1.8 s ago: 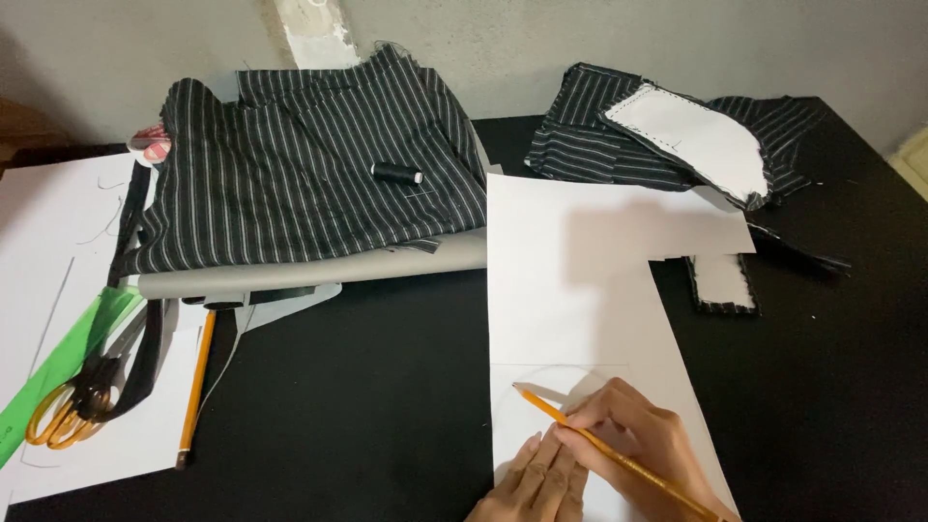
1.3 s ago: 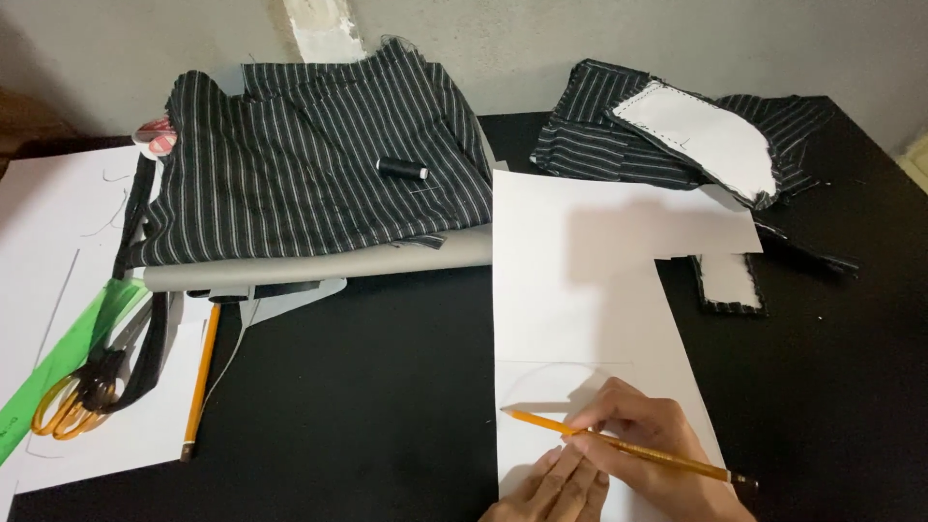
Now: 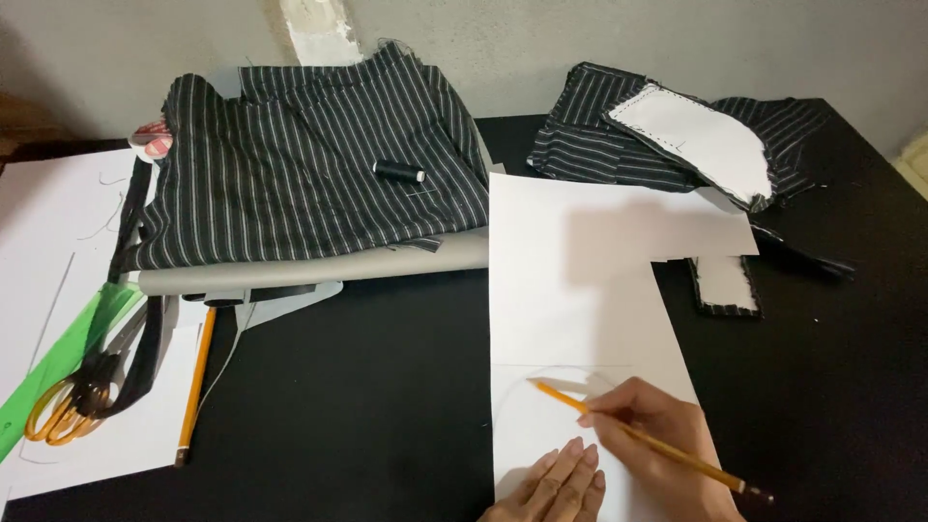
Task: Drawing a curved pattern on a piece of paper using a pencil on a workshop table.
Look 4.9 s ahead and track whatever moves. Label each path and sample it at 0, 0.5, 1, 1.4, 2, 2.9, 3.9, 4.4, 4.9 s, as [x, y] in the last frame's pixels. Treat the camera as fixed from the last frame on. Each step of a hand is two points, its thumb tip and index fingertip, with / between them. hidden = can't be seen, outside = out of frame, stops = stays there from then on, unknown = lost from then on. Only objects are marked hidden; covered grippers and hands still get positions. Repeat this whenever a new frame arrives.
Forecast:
white paper sheet with cut-out side and drawn arch: [580, 355] [581, 356] [581, 358] [539, 339] [534, 378] stops
yellow pencil with dark end: [644, 438] [620, 454] [647, 439] [674, 402] [595, 315] [593, 300] [627, 340] [640, 366] [623, 331]
left hand: [600, 477]/[600, 469] [593, 493]/[603, 467] [597, 479]/[602, 470] [469, 444]/[478, 426] [469, 425]/[469, 356] [471, 422]/[464, 358] [468, 421]/[463, 358] [468, 423]/[461, 359] [469, 425]/[472, 368]
right hand: [590, 421]/[589, 424] [566, 448]/[567, 445] [597, 424]/[589, 428] [630, 384]/[618, 362] [508, 311]/[535, 324] [525, 312]/[560, 324] [541, 351]/[584, 367] [542, 350]/[550, 366] [524, 333]/[559, 362]

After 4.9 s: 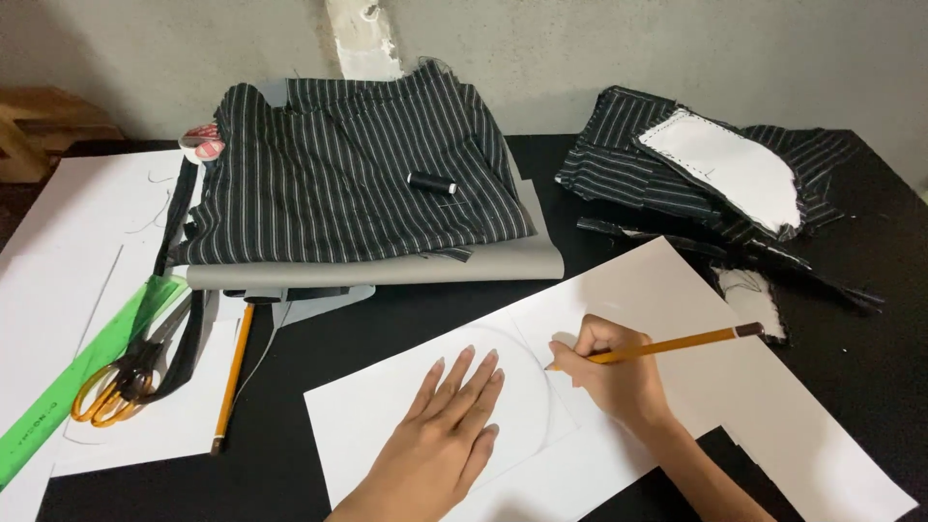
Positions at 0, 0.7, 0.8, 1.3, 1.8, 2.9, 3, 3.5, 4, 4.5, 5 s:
white paper sheet with cut-out side and drawn arch: [558, 386] [558, 387] [557, 388] [557, 388] [558, 390] [558, 390] [557, 390] [556, 391] [544, 405] [581, 444] [487, 306]
yellow pencil with dark end: [652, 348] [652, 351] [654, 352] [663, 372] [667, 388] [663, 417] [658, 422] [720, 404] [746, 381] outside [858, 417]
left hand: [497, 431]/[502, 375] [495, 431]/[501, 376] [495, 430]/[501, 374] [493, 429]/[501, 375] [492, 429]/[500, 377] [491, 431]/[502, 375] [492, 430]/[500, 376] [493, 430]/[498, 376] [487, 455]/[425, 346] [474, 491]/[471, 468] [437, 391]/[383, 313]
right hand: [552, 345]/[587, 375] [558, 354]/[589, 378] [556, 349]/[587, 378] [561, 368]/[598, 392] [564, 382]/[606, 403] [551, 416]/[594, 438] [547, 426]/[589, 444] [603, 361]/[620, 385] [694, 304]/[697, 301] [906, 311]/[902, 310] [821, 304]/[858, 313]

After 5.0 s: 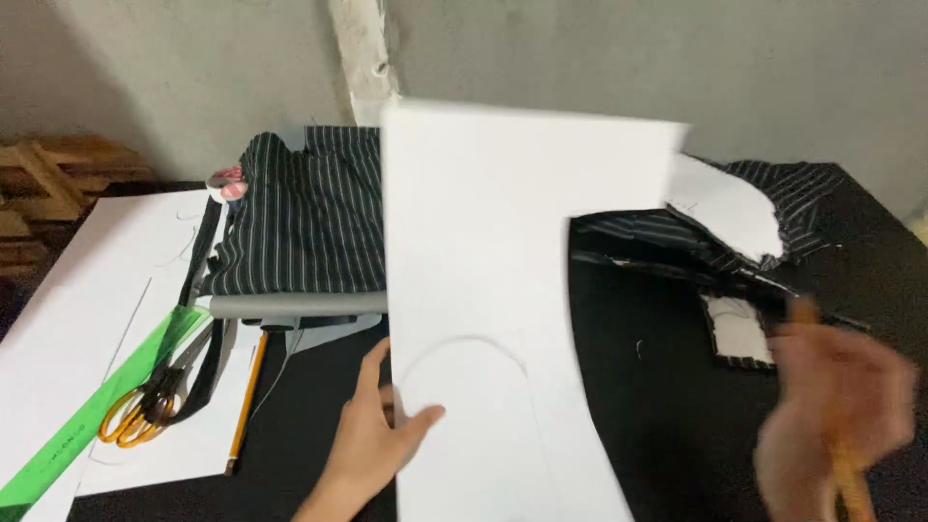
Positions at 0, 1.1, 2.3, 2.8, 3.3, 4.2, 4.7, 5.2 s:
white paper sheet with cut-out side and drawn arch: [486, 331] [501, 376] [479, 377] [490, 379] [499, 384] stops
yellow pencil with dark end: [837, 435] [669, 430] [619, 401] [644, 394] [641, 381] [655, 374] stops
left hand: [439, 411]/[389, 337] outside/[431, 363] [422, 473]/[414, 359] [436, 476]/[417, 364] [452, 504]/[435, 366] outside/[442, 360] stops
right hand: [796, 327]/[829, 335] [591, 388]/[591, 386] [592, 383]/[592, 386] [600, 379]/[603, 368] [558, 381]/[601, 401] [576, 387]/[615, 401] [578, 388]/[616, 403] [583, 390]/[620, 400]

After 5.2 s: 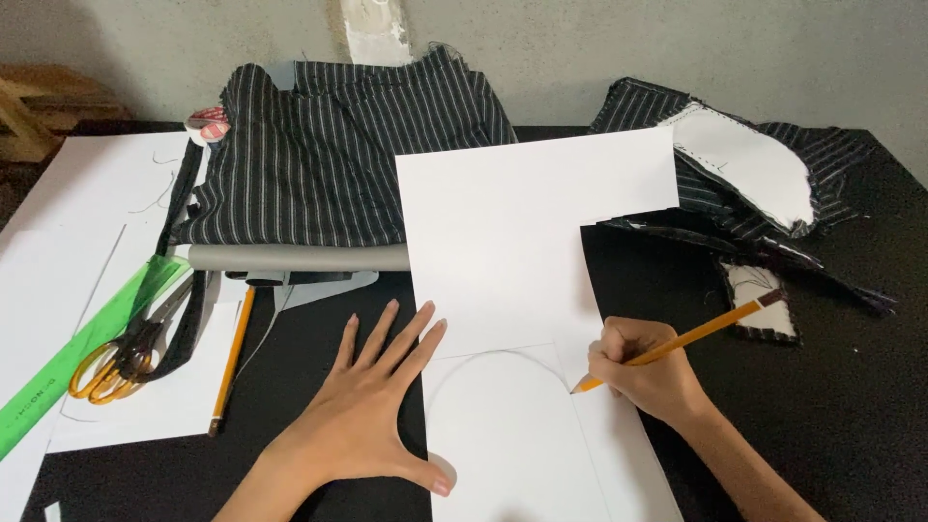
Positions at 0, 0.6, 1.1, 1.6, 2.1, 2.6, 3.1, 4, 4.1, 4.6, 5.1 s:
white paper sheet with cut-out side and drawn arch: [509, 342] [509, 342] [509, 343] [512, 342] [537, 342] stops
yellow pencil with dark end: [677, 342] [675, 343] [673, 343] [680, 341] [670, 446] [642, 442] [644, 446] [622, 441] [601, 437] [598, 436] [592, 449]
left hand: [453, 496]/[442, 320] [452, 495]/[442, 321] [455, 495]/[442, 323] [462, 493]/[443, 326] [528, 501]/[467, 346] [527, 505]/[466, 345] [528, 506]/[469, 345] [526, 503]/[465, 346] [525, 502]/[466, 344] [524, 505]/[446, 334] [526, 503]/[457, 335]
right hand: [593, 356]/[635, 367] [591, 356]/[632, 370] [583, 346]/[624, 366] [584, 332]/[607, 346] [600, 395]/[620, 413] [595, 404]/[598, 413] [599, 404]/[604, 418] [575, 405]/[582, 417] [561, 413]/[552, 399] [555, 425]/[538, 411] [549, 443]/[529, 433]

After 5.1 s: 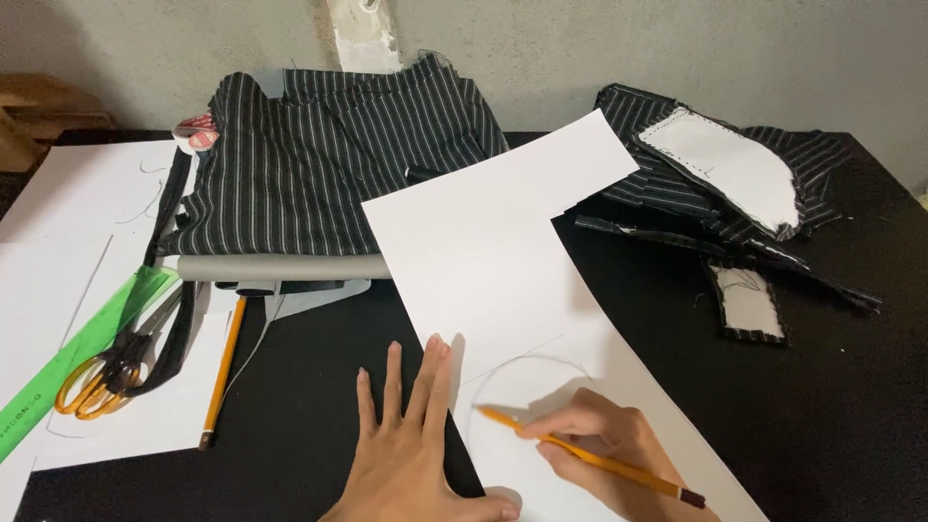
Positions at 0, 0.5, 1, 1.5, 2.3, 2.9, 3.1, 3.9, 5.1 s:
right hand: [545, 449]/[524, 441] [545, 471]/[525, 459] [544, 455]/[518, 438] [552, 432]/[538, 417] [557, 432]/[539, 416] [541, 459]/[518, 450] [544, 444]/[527, 427] [542, 448]/[523, 430] [554, 435]/[541, 417]

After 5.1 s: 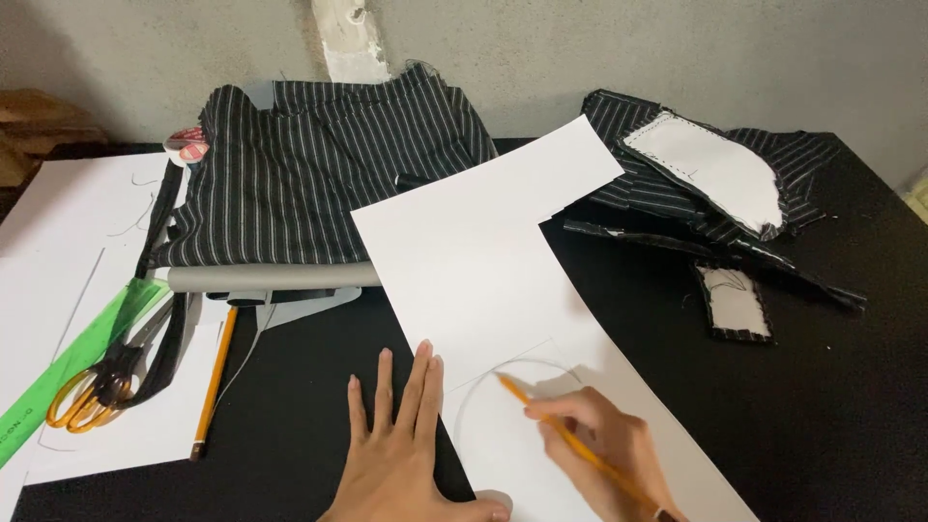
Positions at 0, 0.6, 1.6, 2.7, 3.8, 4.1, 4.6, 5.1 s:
white paper sheet with cut-out side and drawn arch: [516, 349] [508, 367] [501, 377] [501, 375] [504, 364] [494, 315] stops
yellow pencil with dark end: [583, 449] [672, 418] [595, 337] [648, 363] [677, 373] [687, 376] [645, 369] [645, 369]
left hand: [513, 512]/[436, 356] outside/[425, 355] outside/[420, 347] outside/[418, 349] [437, 513]/[419, 342] [393, 375]/[380, 314] [299, 335]/[278, 295] [132, 361]/[115, 350]
right hand: [543, 437]/[530, 419] [601, 378]/[603, 363] [516, 354]/[557, 365] [562, 380]/[601, 396] [589, 370]/[621, 398] [649, 335]/[650, 312] [676, 347]/[637, 292] [668, 340]/[637, 306]

